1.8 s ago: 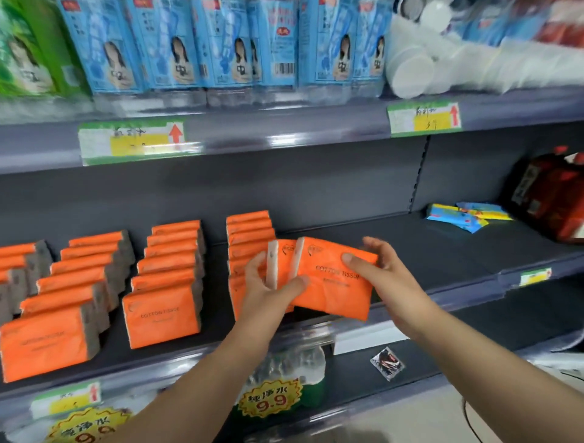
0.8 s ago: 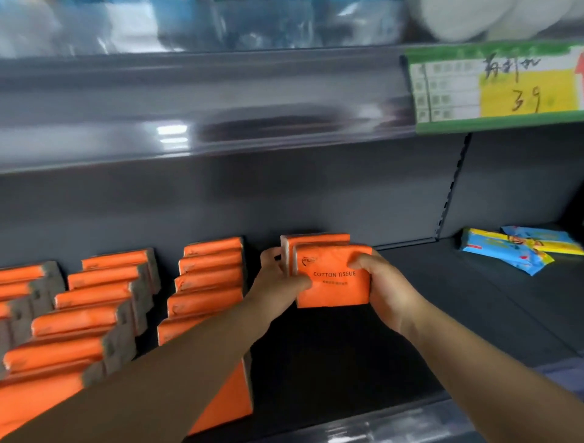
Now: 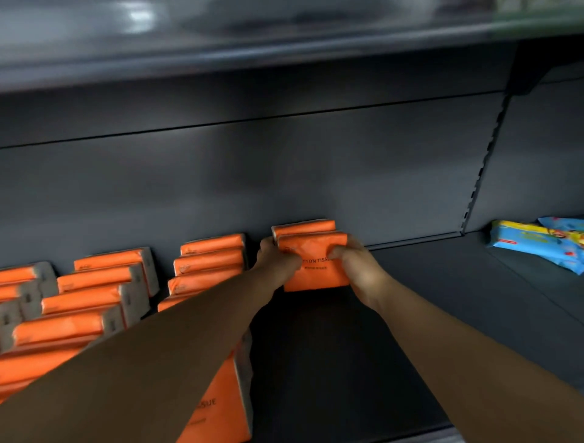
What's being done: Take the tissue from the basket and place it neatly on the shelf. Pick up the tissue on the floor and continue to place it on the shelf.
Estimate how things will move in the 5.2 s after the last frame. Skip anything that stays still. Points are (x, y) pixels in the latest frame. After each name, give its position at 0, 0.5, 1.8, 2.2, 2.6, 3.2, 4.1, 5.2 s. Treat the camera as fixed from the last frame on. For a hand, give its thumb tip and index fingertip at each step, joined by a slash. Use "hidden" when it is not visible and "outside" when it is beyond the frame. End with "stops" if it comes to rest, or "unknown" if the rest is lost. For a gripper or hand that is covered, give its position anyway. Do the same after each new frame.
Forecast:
left hand: (299, 260)/(278, 241) (301, 265)/(281, 242) (299, 256)/(279, 222) (311, 277)/(297, 220) (335, 325)/(322, 256) (362, 389)/(342, 308) outside outside
right hand: (329, 253)/(324, 237) (328, 258)/(324, 237) (320, 248)/(340, 211) (329, 265)/(346, 214) (350, 313)/(371, 250) (387, 398)/(404, 318) outside outside

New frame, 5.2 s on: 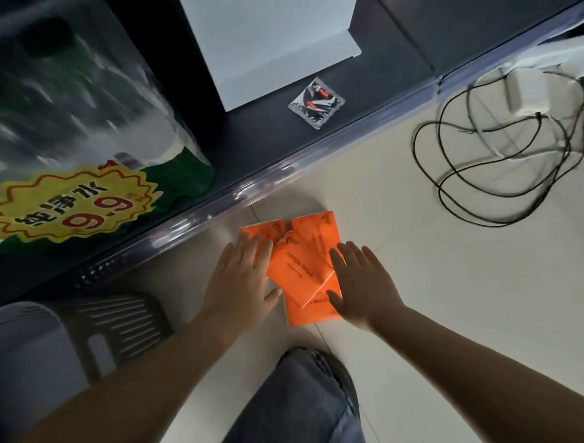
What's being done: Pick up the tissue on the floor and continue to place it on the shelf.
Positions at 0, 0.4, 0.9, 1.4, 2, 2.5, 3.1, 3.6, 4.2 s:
orange cotton tissue pack: (298, 268) (298, 268) (303, 268) (297, 274) (303, 280) (315, 226) hidden hidden hidden
orange cotton tissue pack: (313, 306) (313, 306) (312, 305) (316, 309) (342, 267) (360, 287) hidden hidden hidden
left hand: (284, 287)/(268, 236) (294, 281)/(268, 243) (292, 279)/(268, 266) (283, 282)/(267, 284) (277, 275)/(277, 259) (270, 207)/(261, 165) unknown
right hand: (323, 291)/(329, 244) (321, 301)/(344, 285) (322, 301)/(328, 309) (329, 297)/(340, 292) (338, 249)/(338, 235) (336, 179)/(326, 172) unknown

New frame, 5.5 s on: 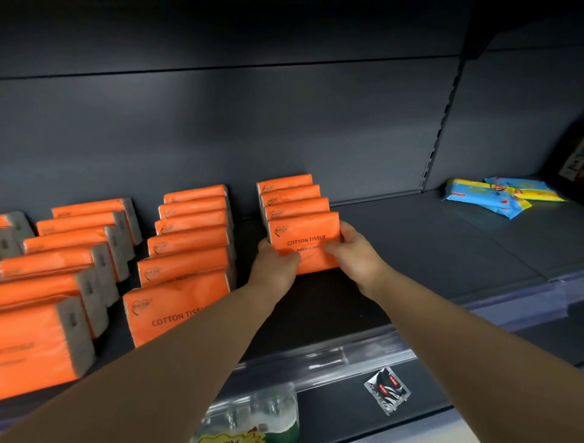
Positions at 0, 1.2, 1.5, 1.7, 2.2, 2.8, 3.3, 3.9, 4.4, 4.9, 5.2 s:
orange cotton tissue pack: (305, 242) (307, 230) stops
left hand: (293, 251)/(276, 237) (317, 252)/(293, 181) (331, 296)/(317, 202) (337, 346)/(324, 241) outside/(348, 372) outside outside outside outside outside outside
right hand: (323, 245)/(319, 225) (362, 239)/(374, 175) (366, 262)/(374, 184) (368, 306)/(378, 218) outside/(403, 358) outside outside outside outside outside outside

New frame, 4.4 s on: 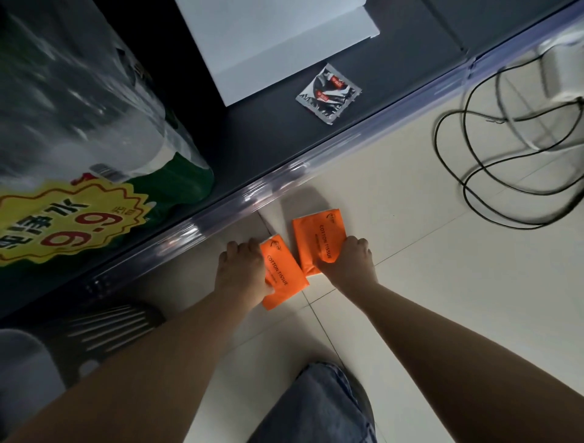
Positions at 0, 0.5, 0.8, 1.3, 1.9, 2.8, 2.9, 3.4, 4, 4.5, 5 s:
orange cotton tissue pack: (280, 271) (280, 290) (280, 286) (196, 264) hidden hidden hidden hidden hidden hidden hidden
orange cotton tissue pack: (320, 240) (333, 253) (337, 266) (253, 318) hidden hidden hidden hidden hidden hidden hidden
left hand: (275, 285)/(252, 240) (269, 285)/(246, 276) (271, 275)/(250, 280) (210, 265)/(222, 271) unknown
right hand: (316, 260)/(343, 246) (340, 263)/(353, 254) (355, 275)/(354, 255) (302, 283)/(293, 247) unknown

